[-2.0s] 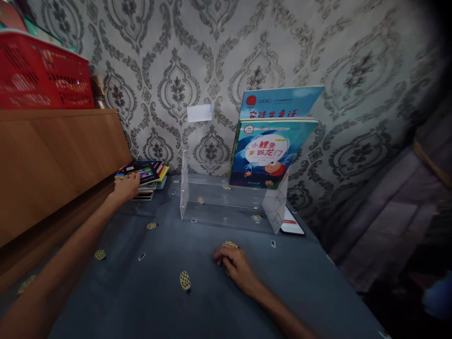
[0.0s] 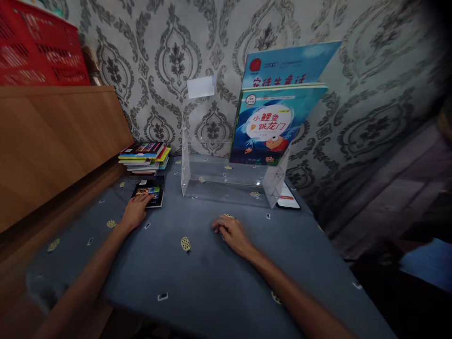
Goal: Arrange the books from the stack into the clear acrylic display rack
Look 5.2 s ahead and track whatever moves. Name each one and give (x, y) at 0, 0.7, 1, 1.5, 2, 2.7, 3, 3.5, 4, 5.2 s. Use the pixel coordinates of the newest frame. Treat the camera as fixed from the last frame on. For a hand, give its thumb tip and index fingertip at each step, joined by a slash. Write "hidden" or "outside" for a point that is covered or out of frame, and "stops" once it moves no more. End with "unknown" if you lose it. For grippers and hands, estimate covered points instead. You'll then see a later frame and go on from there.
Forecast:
dark blue paperback book: (147, 193) (157, 217) (172, 238) (199, 249) (197, 252) (205, 261) (205, 262) (211, 240) (212, 232) (209, 230)
left hand: (140, 208)/(153, 196) (146, 236)/(165, 221) (161, 266)/(183, 243) (195, 233)/(201, 222) (205, 224)/(210, 217) (192, 225)/(194, 228) (191, 225)/(190, 229) (194, 222)/(189, 225) (194, 218)/(189, 221) (216, 257)/(217, 232)
right hand: (221, 227)/(211, 230) (221, 228)/(211, 231) (221, 228)/(211, 231) (220, 224)/(210, 224) (217, 226)/(208, 222) (216, 228)/(210, 222) (194, 288)/(188, 252) (224, 269)/(205, 248) (213, 231)/(209, 217) (223, 221)/(220, 209)

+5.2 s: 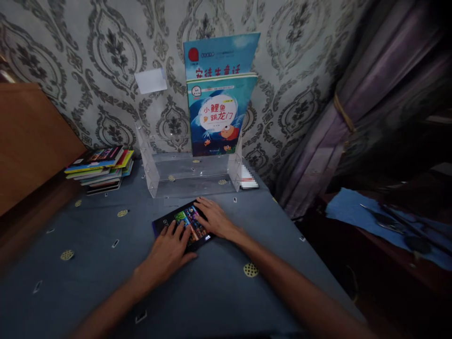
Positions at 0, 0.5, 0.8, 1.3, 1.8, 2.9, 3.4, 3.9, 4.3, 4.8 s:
dark blue paperback book: (184, 228) (186, 224) (183, 213) (185, 227) (192, 227) (193, 229) (194, 228) (193, 229) (192, 229) (185, 225)
left hand: (193, 253)/(191, 228) (175, 246)/(191, 233) (166, 226)/(172, 224) (164, 216)/(167, 220) (164, 218)/(167, 219) (172, 210)/(180, 207) (183, 207)/(192, 204) (194, 209)/(200, 203) (193, 209)/(198, 203) (188, 206)/(193, 202)
right hand: (195, 215)/(192, 204) (204, 199)/(196, 205) (210, 195)/(200, 196) (202, 204)/(200, 207) (209, 201)/(206, 200) (209, 205)/(201, 200) (211, 204)/(203, 199) (213, 203)/(204, 198) (210, 205)/(202, 202) (205, 210)/(196, 206)

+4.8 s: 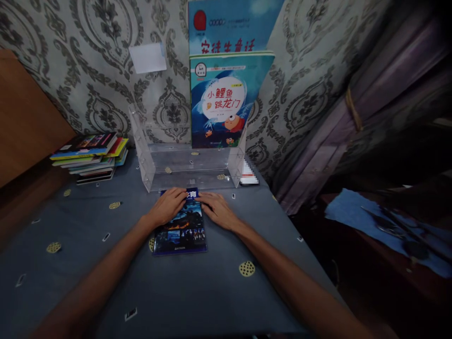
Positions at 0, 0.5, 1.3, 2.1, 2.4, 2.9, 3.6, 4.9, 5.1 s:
left hand: (185, 201)/(190, 197) (184, 198)/(189, 195) (194, 209)/(199, 203) (192, 220)/(202, 217) (195, 227)/(203, 226) (201, 247)/(209, 242) (194, 255)/(204, 252) (157, 271)/(167, 259) (158, 271)/(168, 259)
right hand: (202, 205)/(193, 200) (200, 201)/(191, 195) (203, 199)/(193, 195) (201, 201)/(193, 195) (201, 201)/(192, 195) (195, 205)/(191, 197) (201, 233)/(193, 219) (176, 278)/(163, 257) (184, 281)/(170, 259)

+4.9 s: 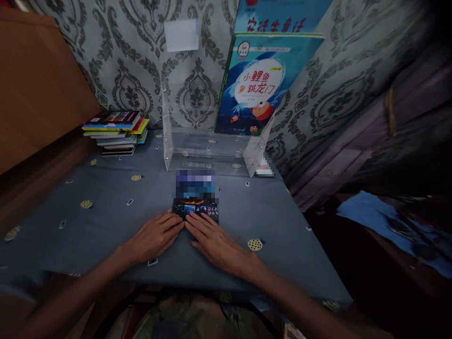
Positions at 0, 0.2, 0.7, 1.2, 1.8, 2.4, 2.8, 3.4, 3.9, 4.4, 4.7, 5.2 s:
dark blue paperback book: (196, 196) (196, 196) (196, 196) (195, 197) (187, 201) stops
left hand: (176, 234)/(186, 226) (177, 234)/(186, 226) (182, 229)/(186, 227) (212, 204)/(216, 195) (209, 188)/(211, 183) (200, 185)/(205, 182) (192, 182)/(194, 183) (182, 176)/(180, 176) (202, 195)/(207, 190) (202, 203)/(208, 200) (203, 217)/(209, 216) (201, 229)/(210, 228)
right hand: (192, 242)/(182, 224) (199, 246)/(188, 226) (222, 247)/(209, 232) (222, 249)/(211, 234) (216, 256)/(204, 239) (209, 188)/(200, 182) (207, 188)/(200, 181) (207, 185)/(200, 179) (208, 184)/(200, 177) (205, 188)/(200, 179) (203, 191)/(199, 180) (201, 195)/(199, 182)

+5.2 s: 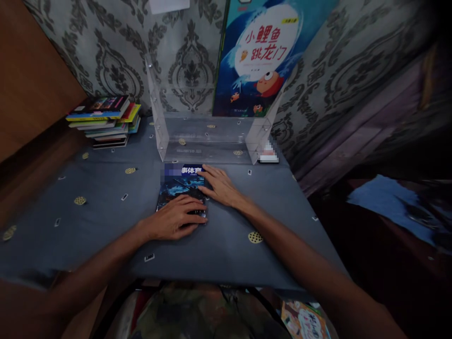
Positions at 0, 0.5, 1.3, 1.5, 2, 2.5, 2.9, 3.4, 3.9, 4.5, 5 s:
dark blue paperback book: (182, 192) (182, 193) (182, 194) (179, 198) (169, 199) (169, 197) (169, 197) (168, 198) (164, 202) (164, 188) (165, 188)
left hand: (198, 224)/(208, 222) (174, 188)/(174, 176) (174, 189)/(175, 179) (173, 185)/(173, 178) (199, 191)/(194, 183) (200, 188)/(195, 186) (200, 186)/(195, 185) (200, 189)/(196, 183) (197, 188)/(191, 182) (181, 171)/(179, 170) (177, 190)/(181, 179)
right hand: (199, 187)/(196, 173) (191, 219)/(189, 196) (191, 219)/(188, 199) (186, 232)/(183, 208) (203, 197)/(193, 197) (214, 176)/(208, 171) (214, 175)/(208, 170) (213, 177)/(207, 174) (204, 189)/(195, 177) (188, 175)/(181, 167) (186, 177)/(181, 169)

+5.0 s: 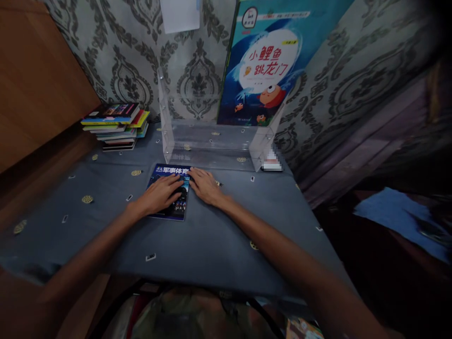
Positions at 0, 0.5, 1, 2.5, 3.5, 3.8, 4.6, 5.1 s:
dark blue paperback book: (169, 190) (166, 192) (166, 192) (169, 194) (172, 194) (180, 190) (202, 182) (208, 150)
left hand: (180, 193)/(185, 182) (174, 223)/(183, 211) (175, 220)/(182, 211) (161, 183)/(161, 175) (161, 174)/(161, 173) (163, 170)/(166, 168) (180, 167)/(190, 171) (196, 148)/(193, 125)
right hand: (190, 181)/(185, 173) (189, 188)/(183, 179) (192, 212)/(179, 203) (180, 195)/(180, 181) (185, 188)/(185, 172) (197, 182)/(201, 167) (232, 168)/(213, 173) (241, 134)/(228, 147)

